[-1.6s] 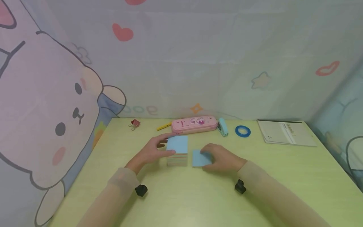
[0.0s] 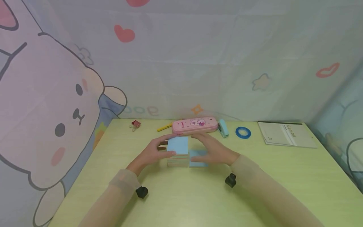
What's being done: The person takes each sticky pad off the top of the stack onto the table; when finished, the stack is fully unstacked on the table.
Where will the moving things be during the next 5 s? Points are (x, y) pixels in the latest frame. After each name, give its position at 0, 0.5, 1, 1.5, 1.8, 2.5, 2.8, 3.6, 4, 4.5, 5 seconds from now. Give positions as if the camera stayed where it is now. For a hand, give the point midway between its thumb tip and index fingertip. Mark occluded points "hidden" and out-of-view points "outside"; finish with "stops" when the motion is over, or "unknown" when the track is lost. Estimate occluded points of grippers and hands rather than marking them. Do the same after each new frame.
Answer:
blue sticky pad: (178, 145) (179, 145) (194, 145) (218, 154) stops
pink sticky pad: hidden hidden (177, 147) (177, 147) (177, 147) (177, 147) (177, 147) (192, 146) (223, 149) (244, 154) (240, 158)
right hand: (187, 145) (173, 143) (188, 143) (212, 152) (213, 155) (200, 148) (179, 145) (189, 145) (217, 147) (238, 152) (234, 155)

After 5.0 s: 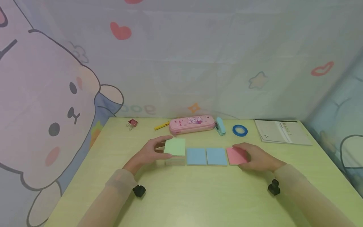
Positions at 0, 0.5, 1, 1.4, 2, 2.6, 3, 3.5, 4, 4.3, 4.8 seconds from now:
green sticky pad: (175, 147) (175, 147) (175, 147) (175, 147) (180, 146) (218, 146) (247, 149) (257, 154) stops
right hand: (231, 153) (230, 153) (205, 140) (175, 142) (177, 144) (214, 144) (239, 147) (249, 152) (249, 155) stops

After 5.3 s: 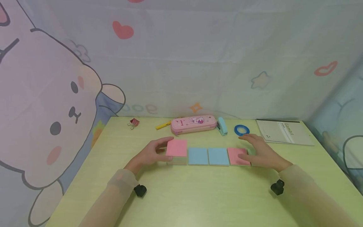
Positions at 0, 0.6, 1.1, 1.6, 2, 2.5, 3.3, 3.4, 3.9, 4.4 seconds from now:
pink sticky pad: (177, 148) (177, 148) (181, 148) (198, 154) (197, 173) (196, 179) (179, 178) stops
right hand: (234, 145) (186, 144) (183, 145) (199, 152) (197, 169) (200, 175) (186, 175) (185, 175) (183, 174) (187, 163)

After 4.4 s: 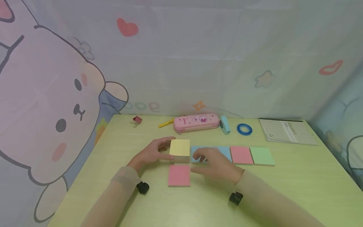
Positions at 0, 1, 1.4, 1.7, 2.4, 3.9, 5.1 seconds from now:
yellow sticky pad: (180, 148) (185, 149) (204, 152) (210, 164) (205, 177) (202, 176) (202, 176)
right hand: (190, 161) (186, 147) (203, 152) (210, 164) (206, 177) (203, 175) (182, 151)

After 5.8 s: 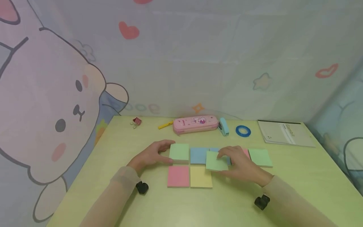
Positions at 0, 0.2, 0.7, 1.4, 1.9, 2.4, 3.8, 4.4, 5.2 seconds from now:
green sticky pad: (217, 161) (224, 168) (227, 179) (224, 177) (224, 177) (224, 177) hidden (224, 179) (224, 179)
green sticky pad: (179, 152) (179, 152) (179, 152) (179, 152) (179, 152) (179, 152) (179, 152) (185, 152) (237, 169)
right hand: (214, 163) (221, 169) (224, 180) (221, 179) (221, 179) (221, 179) (179, 152) (185, 152) (232, 169)

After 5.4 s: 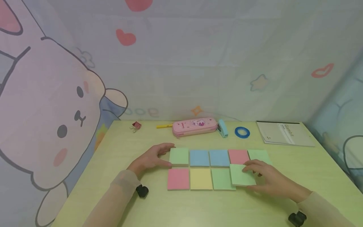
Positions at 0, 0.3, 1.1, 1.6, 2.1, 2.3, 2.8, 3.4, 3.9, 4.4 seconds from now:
green sticky pad: (243, 175) (249, 178) (246, 179) (247, 179) (246, 179) (243, 177) stops
green sticky pad: (179, 156) (179, 156) (179, 156) (179, 156) (179, 156) (179, 156) (179, 156) (179, 156) (179, 156) (201, 152)
right hand: (239, 175) (245, 179) (241, 180) (242, 180) (242, 179) (238, 172) (200, 156) (179, 155) (178, 154) (200, 152)

